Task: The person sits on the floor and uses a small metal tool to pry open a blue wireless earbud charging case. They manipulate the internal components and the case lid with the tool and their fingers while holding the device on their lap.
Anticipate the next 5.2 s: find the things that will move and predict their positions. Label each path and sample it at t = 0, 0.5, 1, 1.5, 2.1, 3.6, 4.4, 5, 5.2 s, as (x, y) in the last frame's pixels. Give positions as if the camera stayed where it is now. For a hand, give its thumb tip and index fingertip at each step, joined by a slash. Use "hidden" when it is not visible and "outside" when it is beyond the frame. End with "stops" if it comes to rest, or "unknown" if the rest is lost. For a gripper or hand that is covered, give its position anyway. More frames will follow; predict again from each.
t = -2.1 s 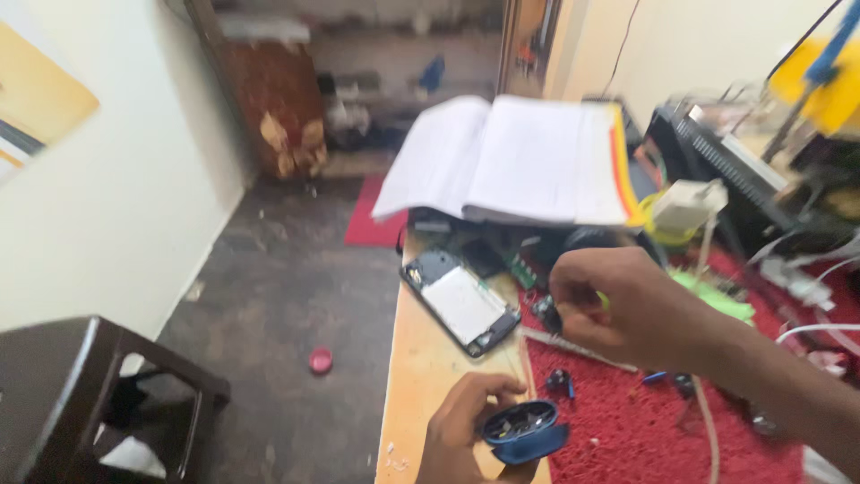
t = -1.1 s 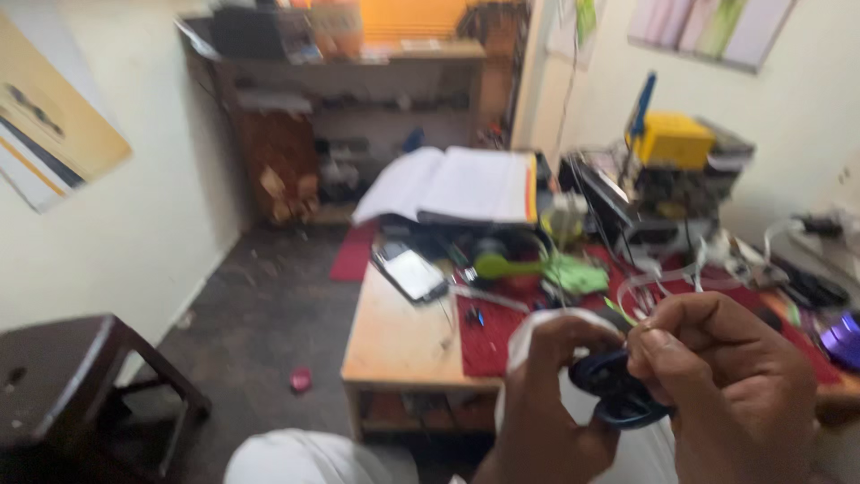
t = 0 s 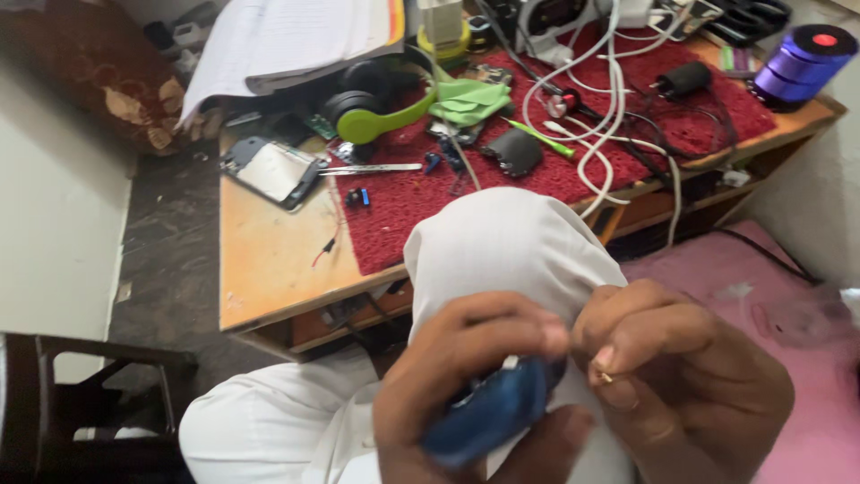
blue earbud charging case: (490, 410) (390, 363) (307, 216) (331, 239) stops
tiny metal pin with spring: (605, 378) (565, 371) (629, 343) (533, 402) (548, 426) (549, 409) (584, 429) stops
left hand: (579, 420)/(541, 347) (453, 366)/(414, 294) (316, 218)/(287, 187) (493, 430)/(491, 392) (523, 454)/(519, 427) (527, 424)/(519, 417) (572, 436)/(552, 417) (558, 429)/(567, 430) (565, 449)/(558, 430)
right hand: (605, 380)/(610, 367) (565, 372)/(586, 354) (562, 341)/(572, 320) (530, 397)/(555, 375) (542, 412)/(569, 391) (559, 399)/(577, 378) (601, 419)/(594, 398) (605, 422)/(599, 407) (601, 423)/(594, 408)

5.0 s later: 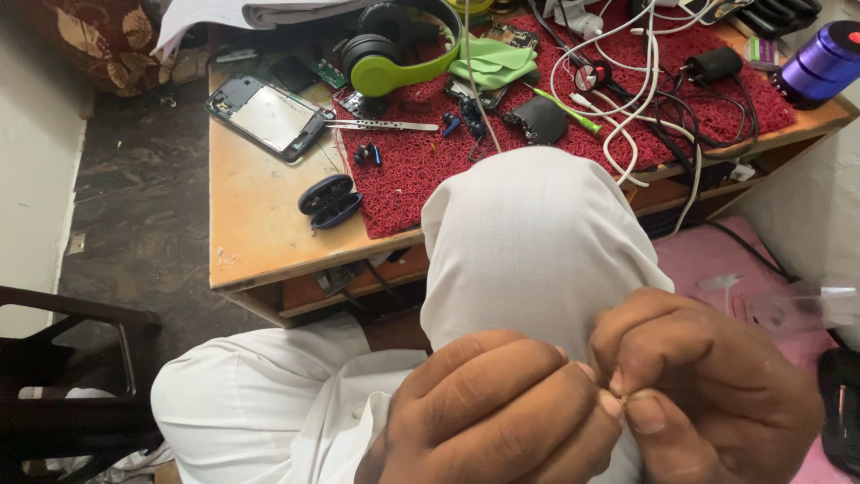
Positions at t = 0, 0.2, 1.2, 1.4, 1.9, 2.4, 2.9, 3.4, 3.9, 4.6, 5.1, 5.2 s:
tiny metal pin with spring: (623, 398) (620, 399) (594, 380) (599, 378) (609, 375) (614, 381) (610, 386) (608, 375) (609, 374) (584, 369) (594, 383) (597, 379)
left hand: (592, 400)/(613, 400) (602, 420)/(608, 399) (578, 399)/(567, 379) (587, 399)/(571, 377) (600, 360)/(589, 360) (605, 374)/(597, 369) (594, 402)/(589, 372) (592, 399)/(583, 367) (589, 396)/(579, 367) (577, 386)/(569, 368) (583, 409)/(575, 390) (589, 406)/(581, 387)
right hand: (634, 395)/(624, 381) (632, 395)/(620, 381) (665, 390)/(643, 384) (610, 379)/(620, 352) (617, 373)/(616, 352) (622, 372)/(622, 353) (621, 377)/(614, 366) (623, 369)/(616, 359) (630, 366)/(623, 359) (608, 365)/(619, 336) (594, 379)/(613, 352) (603, 377)/(618, 353)

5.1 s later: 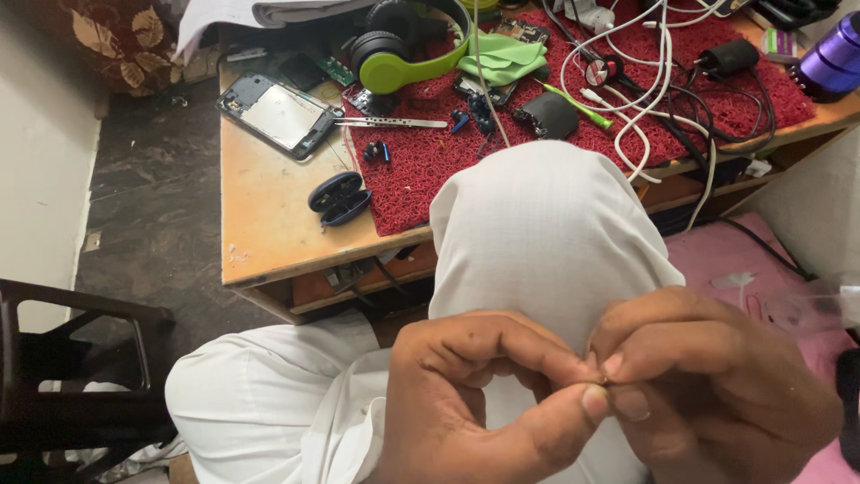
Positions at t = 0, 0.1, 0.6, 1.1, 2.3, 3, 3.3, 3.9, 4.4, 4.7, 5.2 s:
tiny metal pin with spring: (603, 382) (607, 378) (615, 379) (615, 377) (616, 397) (615, 398) (613, 399) (611, 398) (614, 401) hidden hidden
left hand: (592, 409)/(584, 389) (598, 406)/(590, 386) (608, 396)/(593, 366) (609, 400)/(596, 376) (607, 409)/(588, 385) (607, 411)/(589, 380) (603, 407)/(589, 380) (605, 402)/(588, 382) (609, 408)/(590, 376) (610, 407)/(590, 378) (606, 397)/(593, 368)
right hand: (604, 379)/(624, 351) (613, 376)/(628, 351) (631, 375)/(635, 356) (625, 372)/(636, 341) (627, 399)/(628, 375) (623, 404)/(627, 373) (626, 401)/(629, 373) (627, 407)/(626, 379) (629, 409)/(628, 379) (630, 418)/(632, 385) (623, 399)/(627, 374)

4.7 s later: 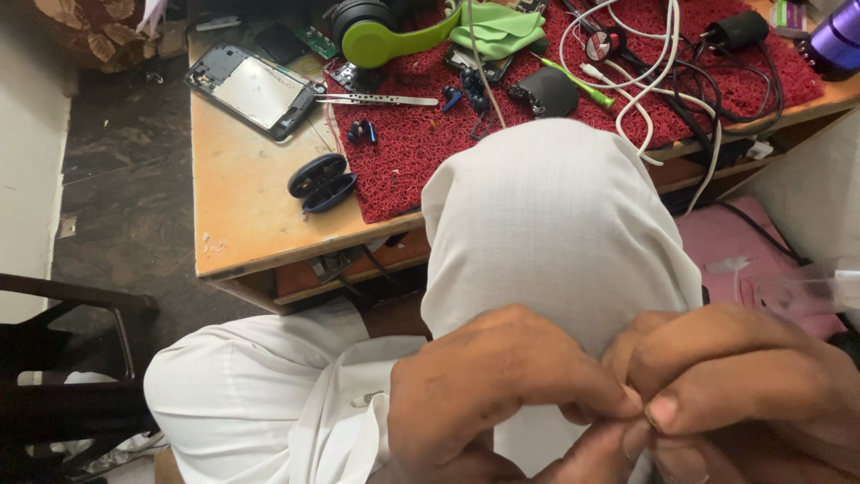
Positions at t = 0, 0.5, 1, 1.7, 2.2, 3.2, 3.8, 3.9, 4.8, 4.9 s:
blue earbud charging case: (321, 183) (321, 183) (321, 183) (321, 183) (321, 183) (321, 183) (321, 183) (321, 183) (288, 191) (278, 183)
left hand: (640, 425)/(619, 395) (637, 415)/(622, 381) (622, 403)/(605, 378) (601, 416)/(595, 434) (615, 413)/(610, 428) (656, 434)/(638, 412) (291, 204)/(238, 162) (302, 209)/(262, 149) (319, 203)/(364, 145) (313, 200)/(356, 136)
right hand: (663, 438)/(669, 404) (652, 415)/(661, 389) (632, 388)/(657, 365) (650, 419)/(646, 398) (659, 410)/(661, 393) (661, 424)/(680, 403) (545, 108)/(544, 117) (463, 106)/(461, 103) (433, 134)/(428, 130) (434, 132)/(428, 128)

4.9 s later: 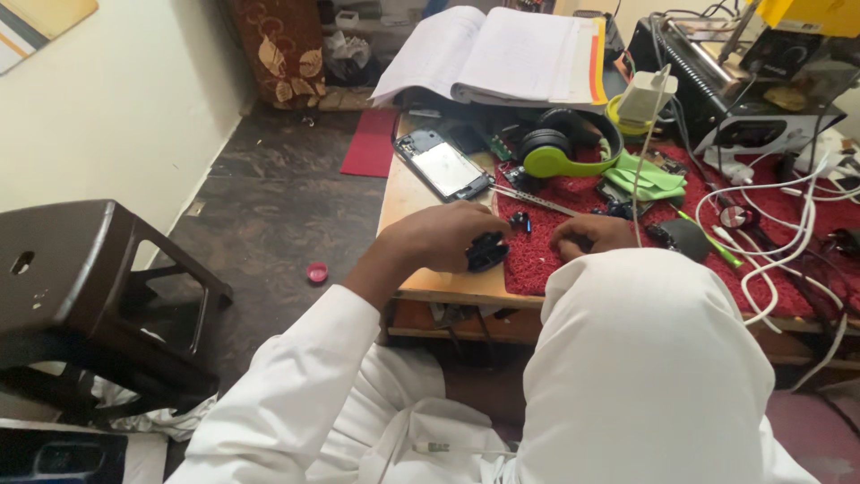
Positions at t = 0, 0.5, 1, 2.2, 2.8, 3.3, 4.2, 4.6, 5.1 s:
blue earbud charging case: (486, 250) (459, 239) (462, 252) outside outside outside outside outside outside
left hand: (457, 265)/(509, 230) (467, 271)/(456, 202) (472, 282)/(455, 222) outside/(719, 404) (772, 460)/(762, 404) (779, 465)/(732, 404) outside/(702, 403) outside/(703, 406) outside/(707, 405)
right hand: (560, 246)/(555, 241) (563, 236)/(554, 231) (565, 237)/(558, 230) outside outside/(820, 476) outside outside outside outside

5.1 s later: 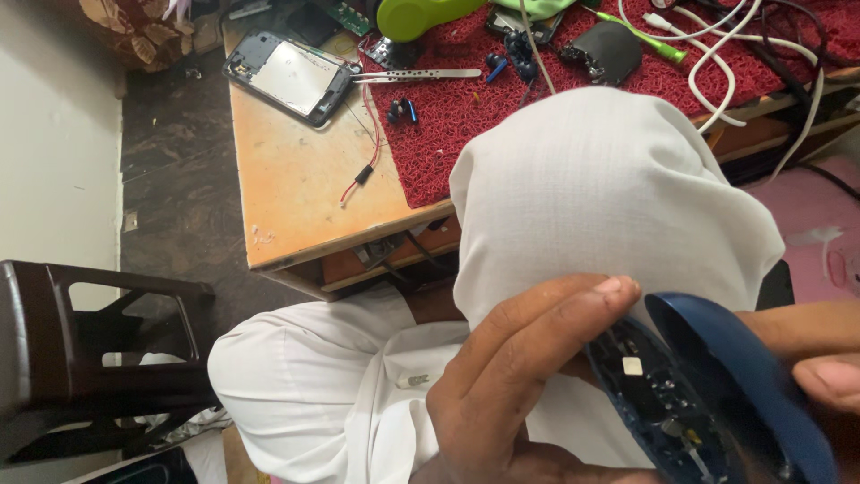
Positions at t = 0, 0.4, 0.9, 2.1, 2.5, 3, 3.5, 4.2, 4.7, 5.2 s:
blue earbud charging case: (707, 394) (705, 398) (703, 398) (716, 400) (711, 391) (712, 374) (717, 376) (683, 363) (468, 380) (230, 356)
left hand: (677, 483)/(601, 304) outside/(600, 308) (688, 482)/(601, 303) (719, 435)/(619, 322) (726, 396)/(620, 309) (715, 403)/(632, 303) (696, 407)/(627, 309) (656, 370)/(610, 277) (503, 415)/(403, 279) (134, 352)/(194, 304)
right hand: (770, 375)/(690, 396) (759, 364)/(679, 392) (752, 359)/(671, 389) (755, 420)/(715, 308) (689, 409)/(740, 282) (671, 393)/(695, 281) (670, 385)/(683, 278) (645, 357)/(684, 260) (782, 266)/(715, 184) (412, 54)/(396, 23)

